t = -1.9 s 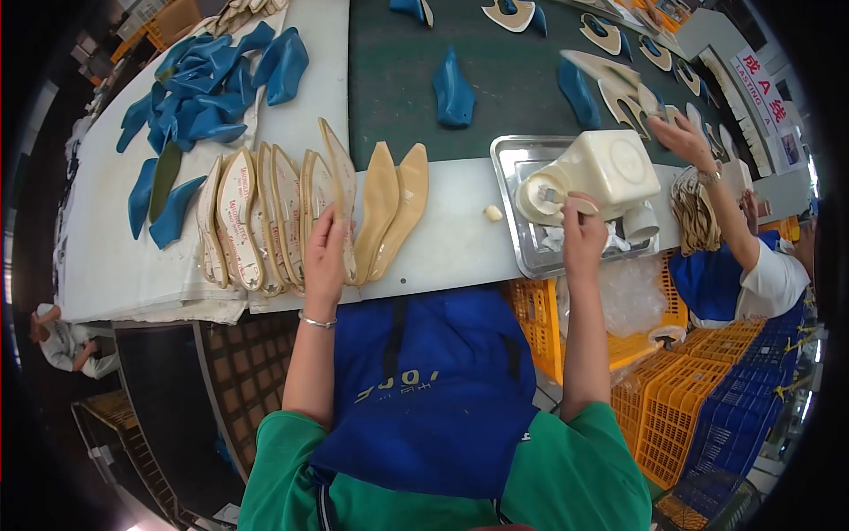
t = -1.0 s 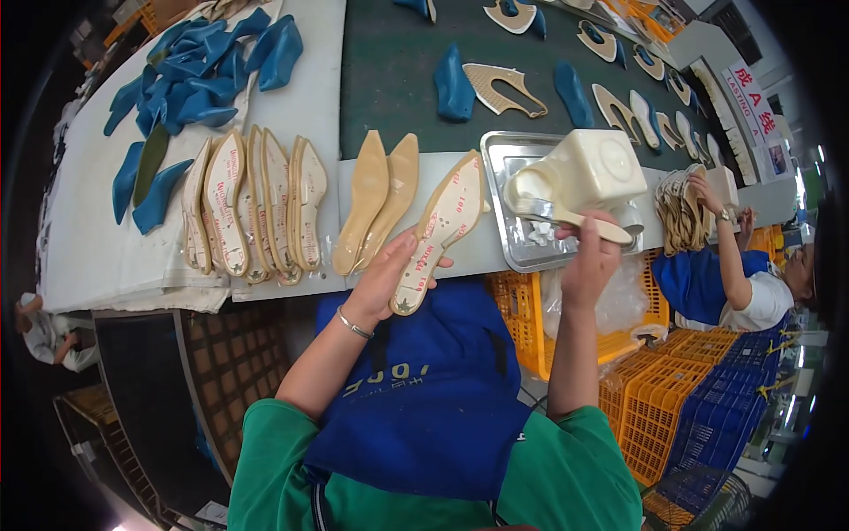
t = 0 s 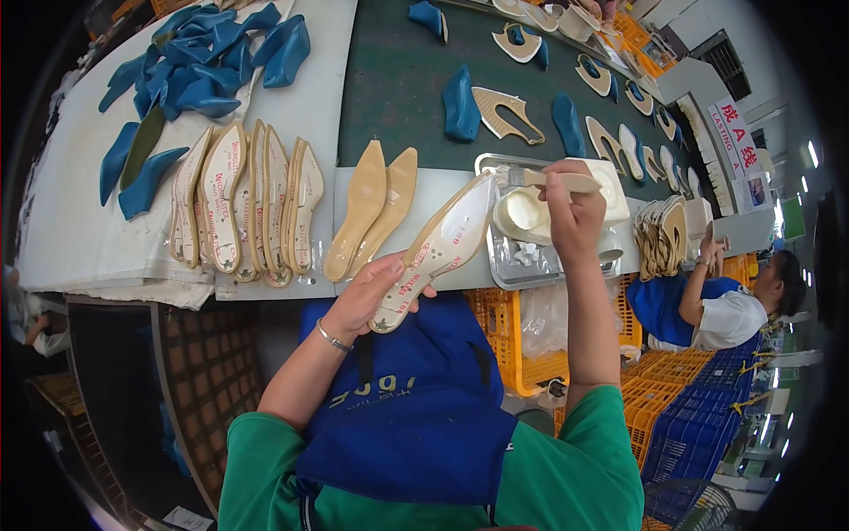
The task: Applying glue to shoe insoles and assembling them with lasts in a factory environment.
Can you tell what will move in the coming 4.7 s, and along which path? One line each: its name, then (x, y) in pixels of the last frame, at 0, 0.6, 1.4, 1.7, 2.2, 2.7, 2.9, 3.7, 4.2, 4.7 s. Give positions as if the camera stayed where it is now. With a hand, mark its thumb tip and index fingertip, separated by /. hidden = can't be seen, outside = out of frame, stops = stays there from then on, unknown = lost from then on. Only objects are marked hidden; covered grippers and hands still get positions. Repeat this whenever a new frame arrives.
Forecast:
wooden glue brush: (547, 179) (516, 228) (471, 267) (484, 241) (485, 209) (469, 197) (455, 235) (468, 111) (598, 86) (601, 159)
tan insole with printed underside: (435, 251) (426, 245) (420, 248) (418, 251) (418, 251) (415, 248) (411, 245) (378, 105) (576, 56) (585, 144)
left hand: (400, 258)/(428, 259) (392, 253)/(421, 251) (389, 242)/(420, 238) (393, 240)/(425, 238) (399, 245)/(429, 241) (390, 239)/(427, 237) (388, 240)/(424, 240) (347, 122)/(383, 101) (416, 110)/(423, 101) (365, 267)/(346, 213)
right hand: (546, 180)/(542, 178) (518, 220)/(516, 218) (461, 261)/(463, 253) (476, 245)/(478, 240) (479, 212)/(480, 211) (459, 204)/(465, 203) (445, 240)/(452, 233) (458, 123)/(457, 127) (590, 99)/(591, 101) (601, 166)/(603, 166)

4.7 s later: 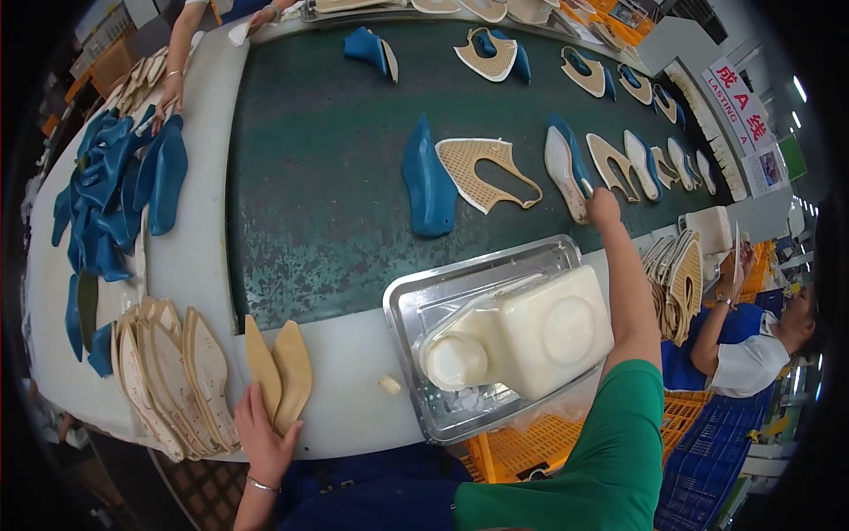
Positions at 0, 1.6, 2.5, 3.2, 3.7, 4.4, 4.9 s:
wooden glue brush: (588, 189) (376, 397) (506, 398) (339, 477) (337, 493) (329, 450) (315, 456)
tan insole with printed underside: (565, 173) (580, 191) stops
tan insole with printed underside: (263, 368) (287, 430) (290, 416) (305, 437) (302, 436) (298, 442) (287, 444)
left hand: (294, 426)/(256, 386) (258, 457)/(281, 433) (252, 441)/(277, 415) (274, 466)/(299, 446) (268, 462)/(294, 442) (259, 462)/(289, 445) (250, 461)/(272, 435)
right hand: (588, 199)/(591, 198) (367, 398)/(375, 389) (526, 397)/(514, 391) (326, 475)/(326, 465) (326, 486)/(324, 478) (323, 451)/(321, 442) (311, 458)/(312, 452)

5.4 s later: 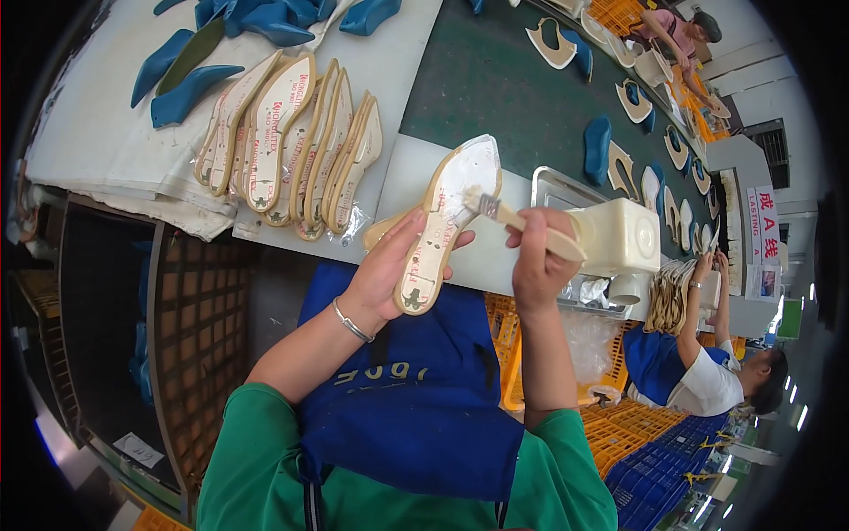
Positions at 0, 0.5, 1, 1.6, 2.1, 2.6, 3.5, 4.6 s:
wooden glue brush: (524, 224) (505, 226) (514, 194) (502, 182) (530, 89) (613, 156) (337, 9) (441, 51)
tan insole with printed underside: (448, 223) (443, 218) (449, 218) (403, 153) (515, 80) (605, 157) (619, 166) (619, 166)
blue shoe last: (279, 27) (279, 27) (279, 27) (279, 27) (279, 27) (279, 27) (279, 27) (392, 36)
left hand: (423, 210)/(451, 198) (412, 207)/(448, 204) (413, 208)/(451, 205) (378, 162)/(405, 143) (396, 171)/(409, 156) (398, 252)/(413, 231) (409, 250)/(416, 225) (189, 158)/(197, 144)
right hand: (522, 222)/(514, 223) (493, 216)/(490, 222) (502, 181)/(499, 192) (484, 161)/(476, 163) (525, 101)/(528, 102) (610, 162)/(611, 164) (330, 17)/(345, 21) (432, 58)/(448, 60)

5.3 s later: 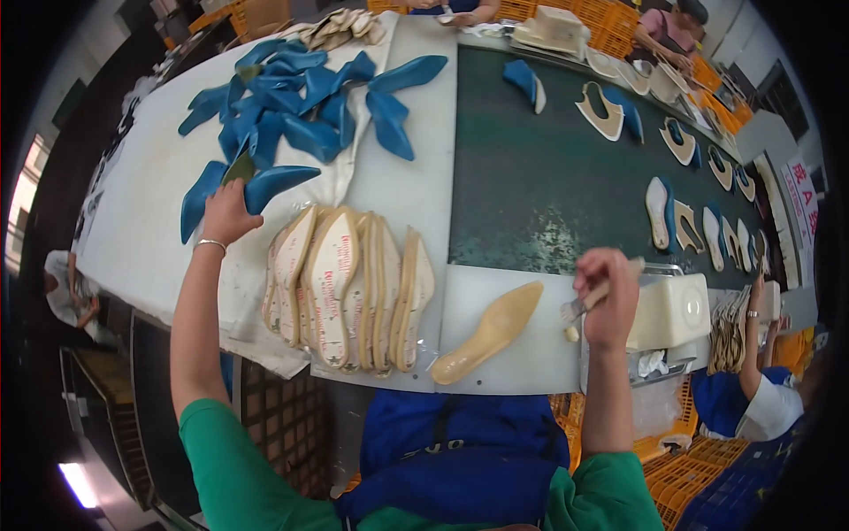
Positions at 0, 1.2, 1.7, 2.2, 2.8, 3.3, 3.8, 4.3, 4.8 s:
wooden glue brush: (600, 291) (607, 386) (638, 336) (633, 346) (608, 338) (595, 336) (624, 292) (615, 322) (583, 369)
tan insole with printed underside: (490, 332) (490, 332) (495, 319) (497, 319) (528, 357) (522, 354) (523, 353) (516, 354) (512, 357)
blue shoe last: (276, 185) (596, 226) stops
left hand: (256, 220)/(244, 191) (520, 235)/(514, 225) (465, 357)/(465, 325) (466, 336)/(492, 321) (496, 368)/(521, 359) (489, 368)/(514, 359) (482, 370)/(509, 364) (477, 368)/(506, 359) (476, 364)/(511, 358)
right hand: (616, 255)/(588, 267) (605, 391)/(607, 380) (636, 333)/(634, 332) (630, 343)/(627, 344) (595, 333)/(597, 329) (587, 334)/(588, 330) (619, 290)/(613, 291) (603, 322)/(601, 320) (574, 365)/(575, 365)

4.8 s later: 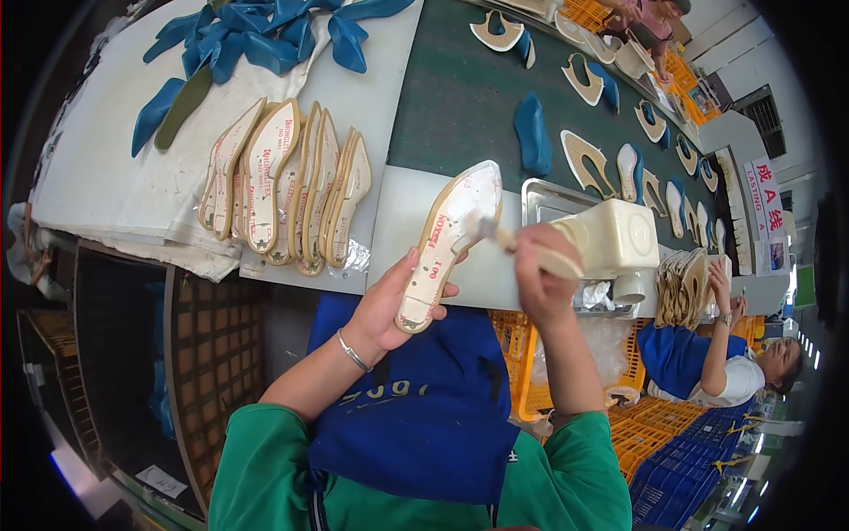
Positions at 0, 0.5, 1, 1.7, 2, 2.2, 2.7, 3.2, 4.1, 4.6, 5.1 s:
wooden glue brush: (527, 247) (528, 227) (466, 280) (529, 215) (567, 162) (511, 200) (465, 200) (570, 143) (525, 204) (538, 263) (545, 302)
tan insole with printed underside: (450, 244) (448, 247) (441, 238) (453, 236) (452, 236) (431, 203) (430, 157) (563, 141) (571, 144) stops
olive green shoe last: (183, 108) (183, 108) (183, 108) (183, 108) (183, 108) (183, 108) (183, 108) (183, 108) (199, 106) (168, 113) (440, 102)
left hand: (411, 247)/(448, 247) (415, 246)/(454, 245) (403, 240)/(442, 243) (413, 246)/(444, 245) (405, 249)/(436, 247) (392, 222)/(422, 215) (401, 177)/(430, 169) (358, 242)/(378, 219) (186, 141)/(177, 132) (152, 151)/(170, 151) (410, 105)/(433, 121)
right hand: (517, 243)/(518, 242) (521, 230)/(522, 229) (452, 279)/(464, 269) (528, 203)/(528, 208) (570, 151)/(563, 157) (510, 184)/(502, 191) (442, 187)/(441, 190) (563, 155)/(571, 152) (530, 167)/(515, 177) (567, 232)/(530, 233) (580, 279)/(544, 286)

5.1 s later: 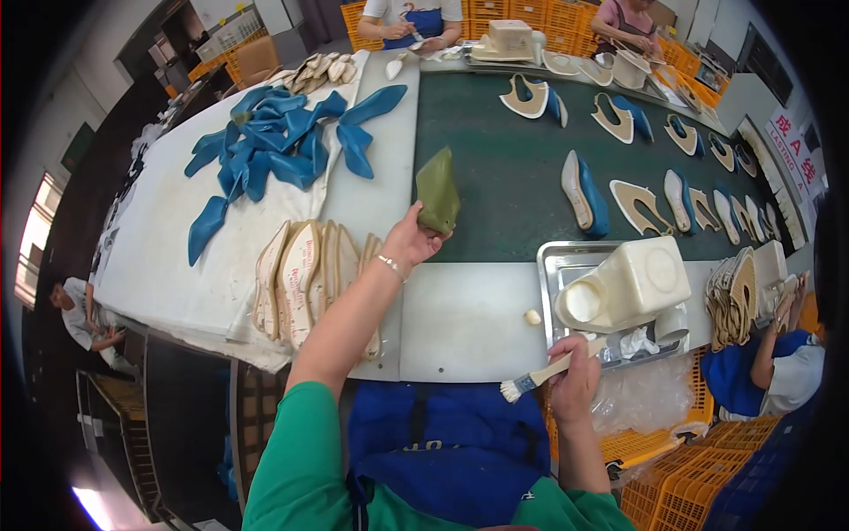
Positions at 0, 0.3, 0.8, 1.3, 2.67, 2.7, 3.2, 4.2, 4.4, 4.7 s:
wooden glue brush: (550, 370) (560, 373) (574, 339) (608, 299) (530, 296) (531, 286) (524, 264) (520, 295) (514, 304) (468, 365)
tan insole with printed underside: (300, 279) (300, 279) (300, 279) (288, 272) (455, 347) (456, 346) (450, 352) (445, 347) (442, 346) (437, 345)
olive green shoe last: (438, 192) (435, 191) (441, 214) stops
left hand: (414, 202)/(439, 210) (421, 204)/(439, 212) (336, 276)/(329, 256) (293, 301)/(282, 292) (436, 359)/(453, 338) (435, 360)/(452, 338) (429, 364)/(449, 343) (423, 357)/(442, 337) (422, 355)/(441, 333) (419, 346)/(438, 326)
right hand: (583, 341)/(549, 354) (585, 354)/(566, 364) (580, 341)/(577, 332) (612, 296)/(612, 299) (514, 300)/(517, 298) (519, 291)/(521, 290) (522, 265)/(523, 266) (511, 298)/(511, 294) (507, 304)/(507, 303) (463, 359)/(464, 357)

